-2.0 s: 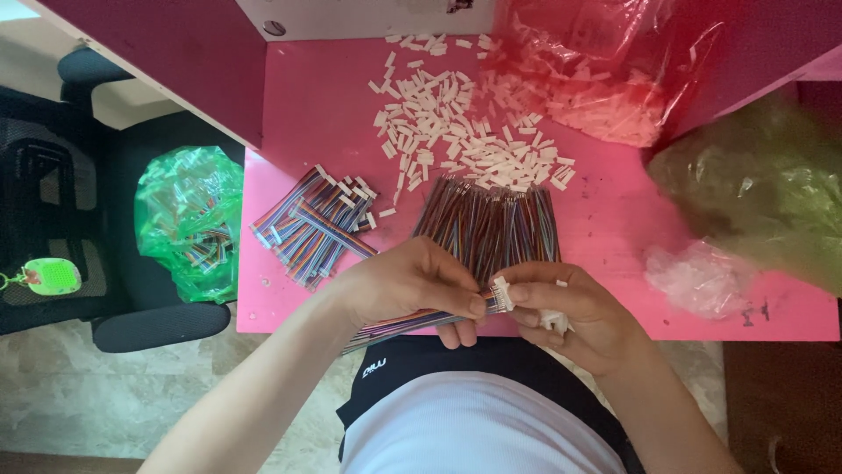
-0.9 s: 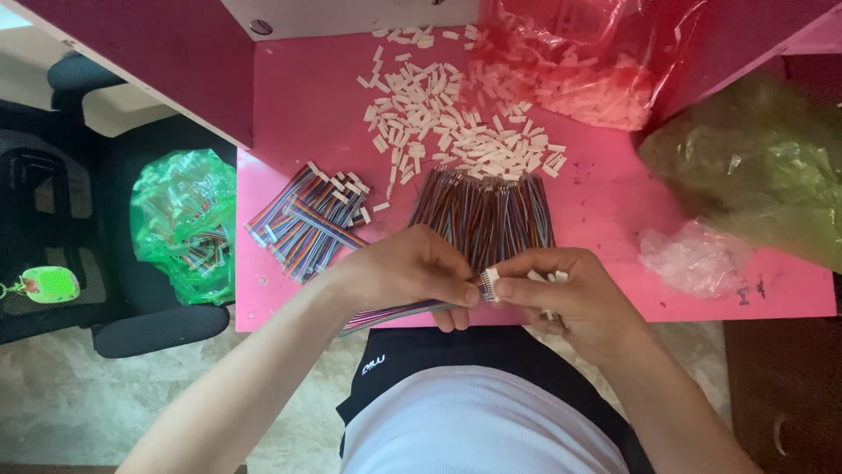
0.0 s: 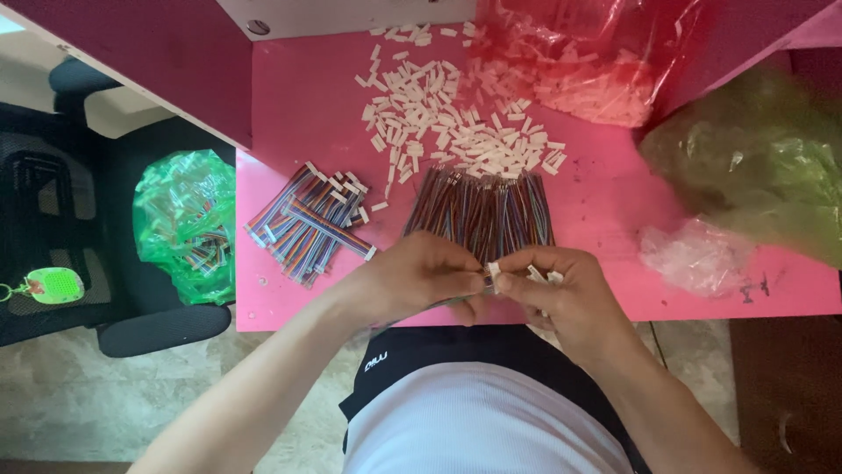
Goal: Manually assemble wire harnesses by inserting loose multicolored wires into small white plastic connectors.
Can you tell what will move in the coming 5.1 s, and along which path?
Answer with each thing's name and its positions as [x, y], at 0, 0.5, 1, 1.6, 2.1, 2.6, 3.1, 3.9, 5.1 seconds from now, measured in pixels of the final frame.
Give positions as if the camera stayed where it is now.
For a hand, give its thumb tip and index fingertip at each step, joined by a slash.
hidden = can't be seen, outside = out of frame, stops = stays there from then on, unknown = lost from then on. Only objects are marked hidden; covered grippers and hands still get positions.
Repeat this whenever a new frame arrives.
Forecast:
multicolored ribbon cable: [424, 303] [431, 293] [424, 288] [313, 221] stops
multicolored ribbon cable: hidden hidden hidden hidden hidden [499, 222] [478, 247] [467, 302] [459, 319]
handful of white connectors: [545, 279] [539, 279] [525, 285] [532, 286] [493, 304] [558, 321] [529, 316] [553, 279] [539, 289]
small white connector: [493, 274] [493, 272] [482, 274] [362, 214] stops
left hand: [477, 289]/[475, 303] [481, 287]/[470, 302] [466, 288]/[458, 299] [421, 281]/[389, 266] [430, 278]/[403, 279] [435, 221]/[458, 243] [481, 240]/[495, 245] [506, 264]/[515, 267] [499, 269]/[516, 279]
right hand: [503, 279]/[498, 277] [499, 281]/[495, 274] [489, 278]/[483, 276] [511, 245]/[492, 239] [461, 267]/[447, 280] [521, 278]/[491, 290] [478, 316]/[499, 340] [523, 230]/[509, 249] [515, 241]/[492, 244]

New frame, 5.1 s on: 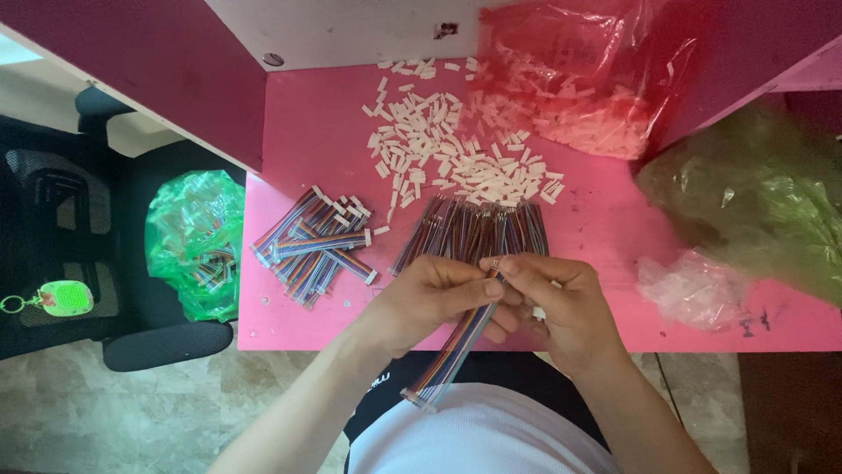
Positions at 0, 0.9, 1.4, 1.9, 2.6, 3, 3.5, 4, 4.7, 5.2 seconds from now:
multicolored ribbon cable: [458, 340] [443, 335] [436, 334] [433, 336] [432, 338] [420, 334] [419, 328] [421, 323] stops
left hand: [497, 292]/[514, 302] [482, 304]/[493, 312] [484, 306]/[492, 315] [483, 315]/[488, 326] [484, 326]/[489, 336] [475, 324]/[473, 335] [481, 318]/[476, 331] [481, 319]/[479, 324] [472, 310]/[471, 327] [467, 291]/[472, 298]
right hand: [515, 264]/[493, 266] [511, 279]/[497, 285] [504, 307]/[491, 298] [514, 320]/[493, 289] [514, 313]/[496, 302] [513, 314]/[496, 303] [512, 309]/[496, 298] [511, 310]/[502, 303] [495, 316]/[493, 308] [503, 305]/[495, 297]

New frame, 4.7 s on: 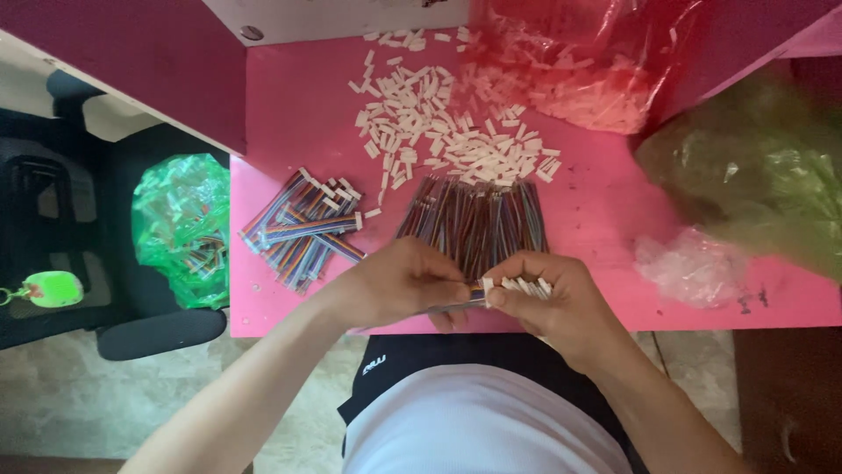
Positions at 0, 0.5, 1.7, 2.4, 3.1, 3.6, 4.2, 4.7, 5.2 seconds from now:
multicolored ribbon cable: [418, 307] [422, 309] [426, 294] [424, 298] [416, 288] [371, 280] [313, 236] stops
multicolored ribbon cable: hidden hidden hidden hidden hidden hidden hidden [438, 228] [438, 267]
handful of white connectors: [528, 287] [535, 284] [533, 277] [530, 280] [515, 276] [502, 282] [511, 309] [511, 301] [530, 295]
small white connector: [488, 290] [492, 285] [493, 275] [490, 280] [477, 272] [432, 263] [357, 207] stops
left hand: [469, 293]/[468, 311] [463, 273]/[469, 281] [477, 288]/[473, 293] [470, 282]/[470, 293] [460, 291]/[451, 294] [418, 274]/[422, 276] [410, 285]/[398, 291] [457, 275]/[473, 274] [442, 218]/[455, 219]
right hand: [492, 298]/[490, 290] [501, 287]/[491, 279] [498, 278]/[493, 270] [501, 280]/[493, 277] [483, 275]/[479, 268] [473, 282]/[468, 275] [477, 271]/[466, 287] [473, 292]/[468, 308] [482, 292]/[467, 292]

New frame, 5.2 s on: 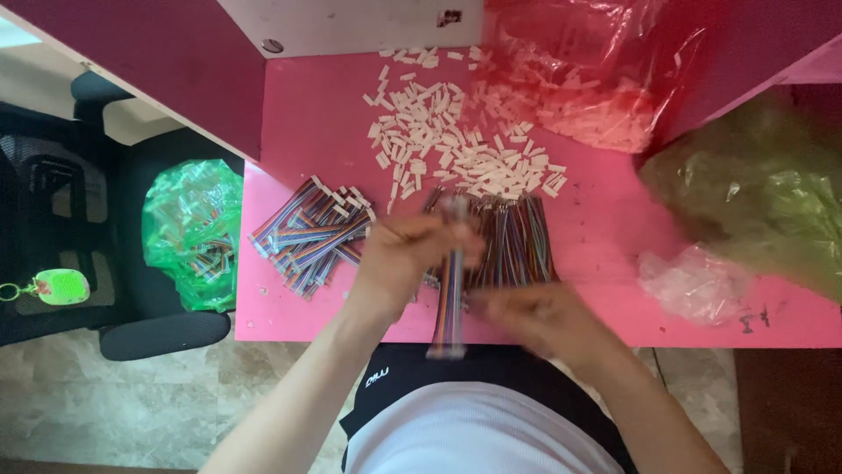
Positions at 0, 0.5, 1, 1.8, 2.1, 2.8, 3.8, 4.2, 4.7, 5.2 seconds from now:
multicolored ribbon cable: [451, 279] [463, 327] [461, 331] [451, 334] [435, 309] [395, 321] [397, 342] [402, 340] [390, 321] [390, 318]
handful of white connectors: [539, 311] [552, 306] [545, 311] [539, 316] [532, 316] [482, 314] [480, 316] [500, 304] [528, 309] [530, 310]
left hand: [457, 231]/[469, 233] [502, 291]/[504, 300] [497, 290]/[501, 298] [493, 305]/[504, 316] [474, 278]/[487, 288] [432, 293]/[441, 304] [437, 315]/[447, 323] [455, 323]/[460, 334] [447, 305]/[448, 319] [451, 302]/[450, 317]
right hand: [491, 306]/[477, 306] [525, 249]/[546, 294] [523, 251]/[524, 294] [518, 281]/[500, 277] [508, 272]/[499, 268] [455, 291]/[452, 299] [449, 296]/[435, 293] [466, 298]/[455, 302] [488, 294]/[465, 290] [488, 289]/[465, 284]

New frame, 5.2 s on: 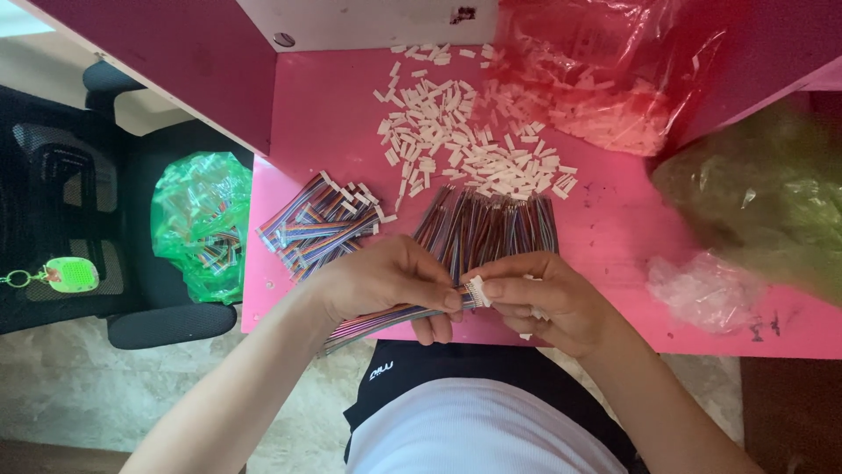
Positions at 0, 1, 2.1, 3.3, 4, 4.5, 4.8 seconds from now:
multicolored ribbon cable: [397, 316] [405, 308] [417, 276] [332, 236] [331, 244] stops
multicolored ribbon cable: hidden hidden hidden hidden [458, 234] [449, 251] [464, 254]
handful of white connectors: [535, 309] [514, 282] [531, 278] [536, 270] [498, 317] [511, 309] [525, 314]
small white connector: [479, 291] [471, 284] [497, 271] [369, 220] [375, 225] stops
left hand: [457, 301]/[455, 315] [463, 293]/[461, 303] [466, 294]/[452, 274] [357, 232]/[350, 220] [456, 272]/[453, 283] [447, 215]/[464, 219] [468, 228]/[482, 232]
right hand: [493, 288]/[470, 283] [474, 285]/[469, 279] [500, 269]/[492, 264] [533, 224]/[510, 244] [462, 286]/[459, 302] [474, 316]/[478, 330] [483, 321]/[480, 334]

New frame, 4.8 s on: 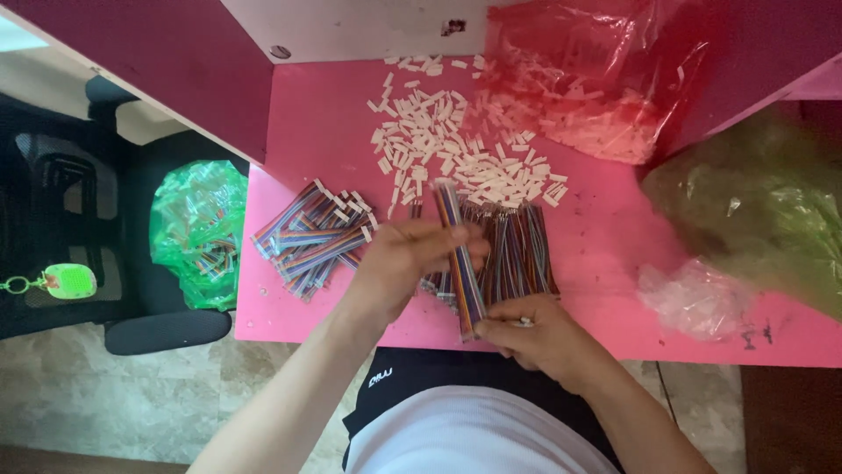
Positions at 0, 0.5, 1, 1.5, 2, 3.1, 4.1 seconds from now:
multicolored ribbon cable: [460, 262] [477, 316] [470, 331] [465, 323] [459, 329] [453, 336] [425, 316]
handful of white connectors: [522, 321] [561, 294] [554, 309] [545, 305] hidden [536, 295] [538, 322]
left hand: [463, 237]/[478, 241] [509, 282]/[519, 287] [509, 290]/[519, 304] [504, 285]/[513, 294] [503, 291]/[512, 300] [492, 314]/[499, 319] [476, 301]/[483, 310]
right hand: [480, 328]/[477, 342] [544, 237]/[538, 276] [525, 252]/[508, 272] [527, 249]/[515, 272] [516, 257]/[503, 274] [545, 266]/[516, 256] [517, 283]/[498, 283]

